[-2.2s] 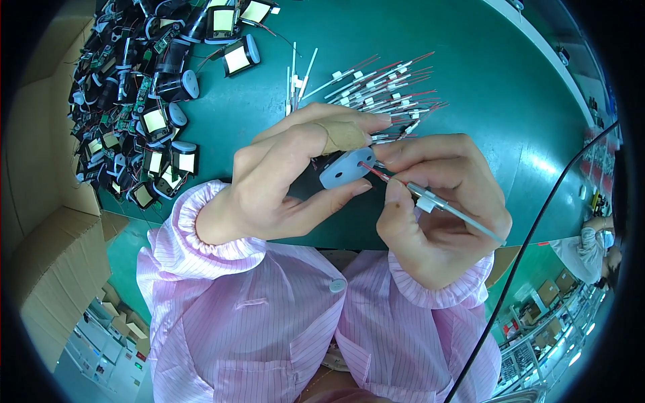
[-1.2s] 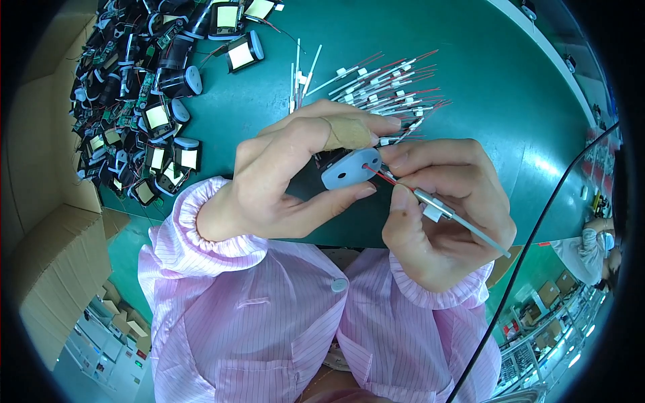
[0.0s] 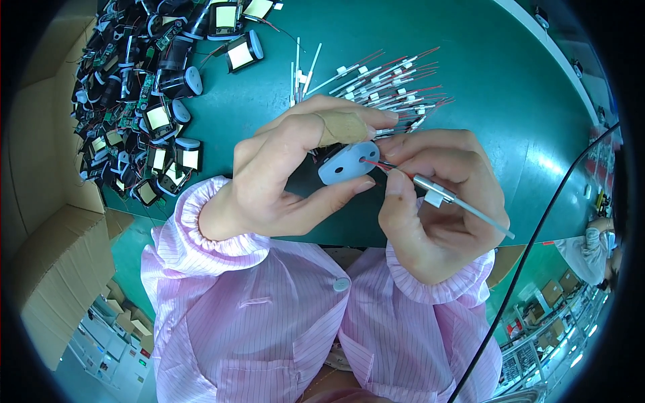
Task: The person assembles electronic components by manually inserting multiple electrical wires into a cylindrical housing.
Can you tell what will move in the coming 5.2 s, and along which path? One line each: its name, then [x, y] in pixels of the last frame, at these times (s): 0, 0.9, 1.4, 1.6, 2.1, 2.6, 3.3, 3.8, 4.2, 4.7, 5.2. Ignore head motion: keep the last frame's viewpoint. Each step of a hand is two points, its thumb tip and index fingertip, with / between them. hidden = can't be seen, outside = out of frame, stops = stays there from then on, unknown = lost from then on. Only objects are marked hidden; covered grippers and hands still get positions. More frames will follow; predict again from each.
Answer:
black housing with grey cap: [344, 160] [349, 158] [318, 148] [307, 138] [326, 147] [331, 149] [339, 148] [333, 149] [334, 150] stops
white tube with red wires: [438, 191] [442, 179] [427, 156] [417, 151] [442, 161] [438, 179] [415, 193] stops
left hand: [355, 178]/[367, 131] [370, 174]/[370, 126] [350, 164]/[359, 152] [346, 155]/[351, 145] [352, 162]/[333, 90] [353, 165]/[338, 94] [356, 167]/[351, 92] [359, 169]/[351, 96] [358, 169]/[347, 92] [359, 171]/[352, 88] [359, 174]/[353, 93]
right hand: [395, 177]/[406, 165] [399, 171]/[411, 164] [393, 164]/[392, 150] [388, 164]/[382, 150] [404, 164]/[402, 156] [395, 175]/[403, 165] [385, 172]/[395, 163] [386, 171]/[397, 162] [386, 173]/[395, 163] [386, 176]/[394, 163] [388, 174]/[399, 161]

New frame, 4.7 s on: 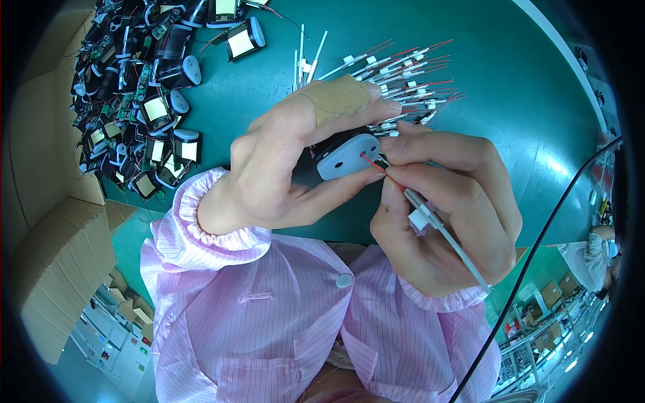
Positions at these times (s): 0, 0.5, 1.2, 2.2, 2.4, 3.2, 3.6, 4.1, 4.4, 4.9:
black housing with grey cap: [345, 153] [340, 156] [369, 141] [275, 132] [310, 118] outside hidden hidden hidden hidden
white tube with red wires: [424, 211] [425, 206] [417, 181] [338, 133] [314, 118] outside outside hidden hidden hidden
left hand: [365, 168]/[360, 81] [365, 172]/[360, 86] [373, 163]/[381, 97] [347, 155]/[360, 114] [357, 142]/[362, 108] [237, 95]/[129, 32] [178, 156]/[119, 149] [173, 138]/[161, 141] [166, 136]/[153, 134] [242, 60]/[198, 13]
right hand: [393, 176]/[403, 164] [396, 174]/[408, 162] [382, 160]/[394, 135] [399, 140]/[395, 129] [399, 134]/[393, 122] outside/[467, 13] outside [387, 131]/[358, 110] [398, 114]/[384, 100] [417, 118]/[404, 112]

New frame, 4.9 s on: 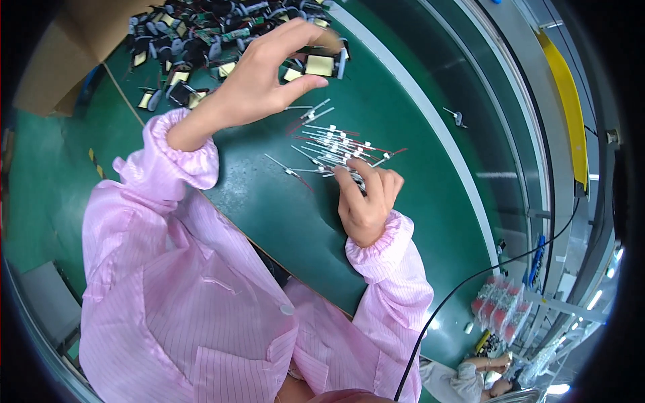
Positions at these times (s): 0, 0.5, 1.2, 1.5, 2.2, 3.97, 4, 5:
black housing with grey cap and yellow pad: [324, 65] [345, 115] [334, 162] [334, 164] [339, 167] [359, 162] [360, 162] [358, 174]
white tube with red wires: hidden [369, 180] [372, 183] [365, 186] [378, 191] [408, 186] [409, 186] [396, 200]
left hand: [316, 80]/[331, 50] [351, 143]/[364, 118] [347, 187]/[346, 182] [347, 189]/[343, 184] [345, 189]/[342, 189] [354, 185]/[372, 157] [353, 184]/[373, 156] [347, 185]/[371, 166]
right hand: [349, 180]/[346, 170] [381, 182]/[374, 173] [376, 197]/[379, 186] [368, 199]/[373, 190] [376, 202]/[381, 196] [385, 189]/[390, 180] [385, 189]/[391, 181] [366, 195]/[380, 190]

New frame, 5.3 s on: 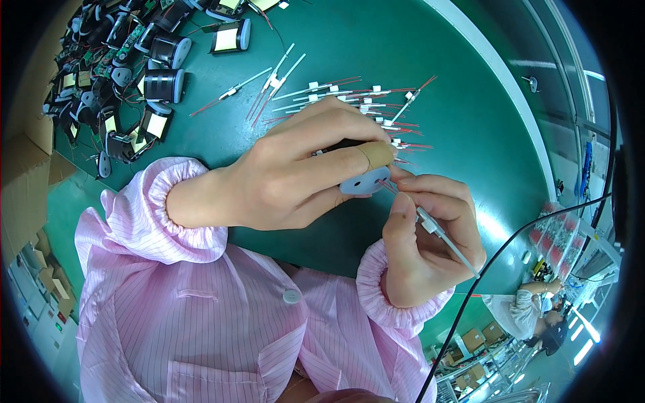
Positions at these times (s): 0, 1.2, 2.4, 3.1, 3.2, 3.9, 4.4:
black housing with grey cap and yellow pad: [363, 179] [349, 164] [321, 148] [487, 37] [494, 22] stops
white tube with red wires: [430, 223] [382, 177] [361, 168] [493, 49] [496, 33] stops
black housing with grey cap and yellow pad: [230, 37] [230, 37] [230, 37] [233, 32] [234, 30] [239, 22] [285, 133]
white tube with red wires: hidden hidden hidden hidden hidden [276, 100] [358, 165]
left hand: [362, 185]/[382, 153] [349, 178]/[380, 142] [335, 182]/[346, 143] [230, 45]/[253, 17] [232, 45]/[249, 19] [252, 43]/[264, 13] [322, 168]/[321, 155]
right hand: [386, 200]/[405, 195] [392, 189]/[399, 171] [368, 183]/[379, 169] [506, 59]/[493, 56] [486, 46]/[492, 48] [295, 120]/[292, 97] [368, 171]/[372, 160]

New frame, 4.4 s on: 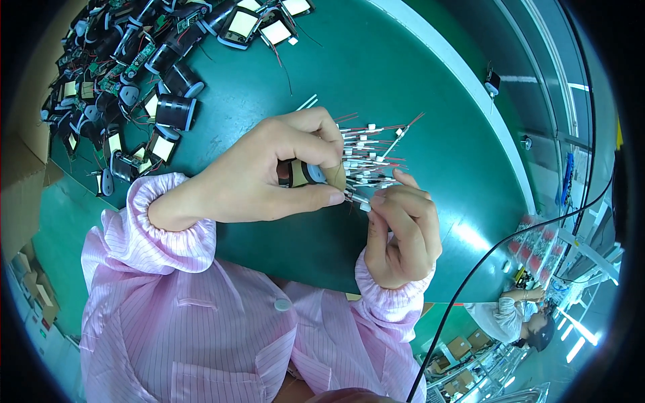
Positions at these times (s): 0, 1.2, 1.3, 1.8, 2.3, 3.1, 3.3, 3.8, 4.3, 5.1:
black housing with grey cap and yellow pad: [302, 173] [320, 190] [318, 191] [349, 186] [350, 200] [352, 203] [352, 204] [349, 206] [353, 206] [355, 207]
white tube with red wires: [363, 201] [400, 224] [399, 228] [427, 201] [423, 232] [411, 239] [400, 241] [398, 241] [404, 235] [396, 240]
left hand: [334, 205]/[333, 193] [345, 207]/[347, 198] [346, 208]/[348, 200] [348, 208]/[367, 174] [352, 216]/[363, 181] [353, 219]/[367, 183] [352, 215]/[366, 185] [349, 217]/[365, 189] [352, 220]/[358, 195] [349, 218]/[355, 198]
right hand: [368, 204]/[374, 198] [359, 215]/[368, 208] [359, 216]/[369, 209] [389, 207]/[401, 197] [368, 222]/[387, 216] [361, 226]/[382, 218] [358, 224]/[380, 217] [362, 226]/[381, 213] [370, 221]/[383, 211] [369, 224]/[379, 216]

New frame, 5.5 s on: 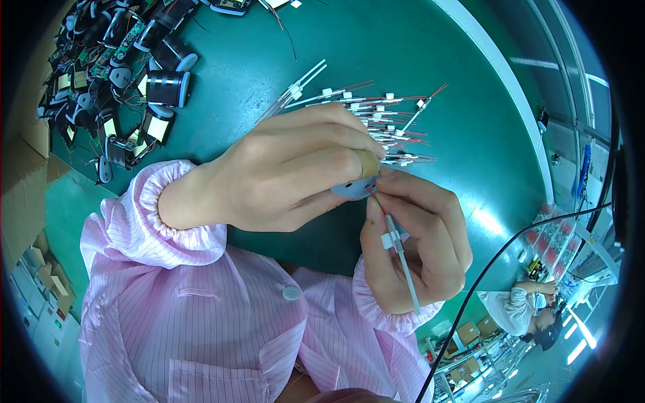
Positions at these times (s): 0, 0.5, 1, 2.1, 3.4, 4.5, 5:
black housing with grey cap and yellow pad: [355, 186] [339, 179] [348, 156] [432, 100] [511, 29] stops
white tube with red wires: [394, 237] [377, 184] [393, 182] [453, 128] [510, 46] stops
black housing with grey cap and yellow pad: [167, 88] [167, 88] [167, 88] hidden [280, 94] [299, 149] [306, 162]
white tube with red wires: hidden hidden hidden hidden [448, 100] [381, 190] [399, 198]
left hand: [353, 193]/[369, 171] [348, 183]/[381, 146] [342, 188]/[360, 143] [258, 91]/[240, 11] [310, 92]/[338, 65] [336, 175]/[334, 173] [341, 186]/[336, 181]
right hand: [375, 200]/[385, 190] [385, 199]/[404, 176] [396, 185]/[402, 175] [459, 128]/[443, 134] [451, 114]/[454, 115] [370, 198]/[388, 191] [355, 194]/[366, 183]

